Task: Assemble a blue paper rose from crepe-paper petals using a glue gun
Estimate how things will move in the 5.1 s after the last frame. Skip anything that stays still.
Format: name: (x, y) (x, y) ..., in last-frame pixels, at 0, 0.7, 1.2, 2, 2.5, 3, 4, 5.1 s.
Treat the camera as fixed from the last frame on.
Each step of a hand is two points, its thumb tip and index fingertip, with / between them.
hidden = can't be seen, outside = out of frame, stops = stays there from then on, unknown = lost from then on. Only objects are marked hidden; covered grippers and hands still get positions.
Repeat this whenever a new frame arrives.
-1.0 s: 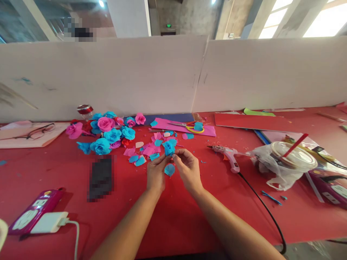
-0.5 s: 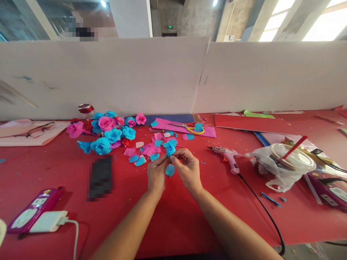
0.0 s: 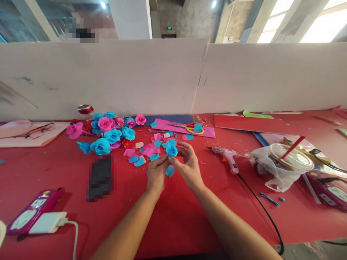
blue paper rose: (171, 149) (176, 156) (171, 160) (171, 157) (169, 148) (171, 148) (171, 148) (167, 148)
left hand: (173, 158)/(172, 153) (170, 162)/(172, 163) (170, 164)/(172, 163) (170, 161)/(171, 159) (170, 156)/(167, 155) (171, 158)/(170, 155) (172, 156)/(171, 154) (169, 155)/(168, 155)
right hand: (171, 157)/(177, 145) (173, 163)/(172, 144) (177, 166)/(172, 144) (182, 152)/(179, 143) (172, 158)/(171, 157) (175, 157)/(173, 158) stops

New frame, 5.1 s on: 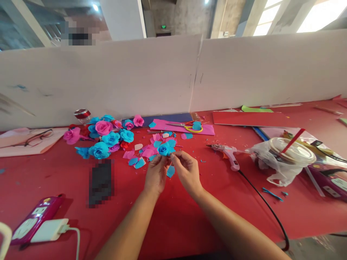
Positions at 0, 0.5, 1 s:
right hand: (173, 156)/(170, 158) (226, 157)/(228, 156) (223, 157)/(227, 161)

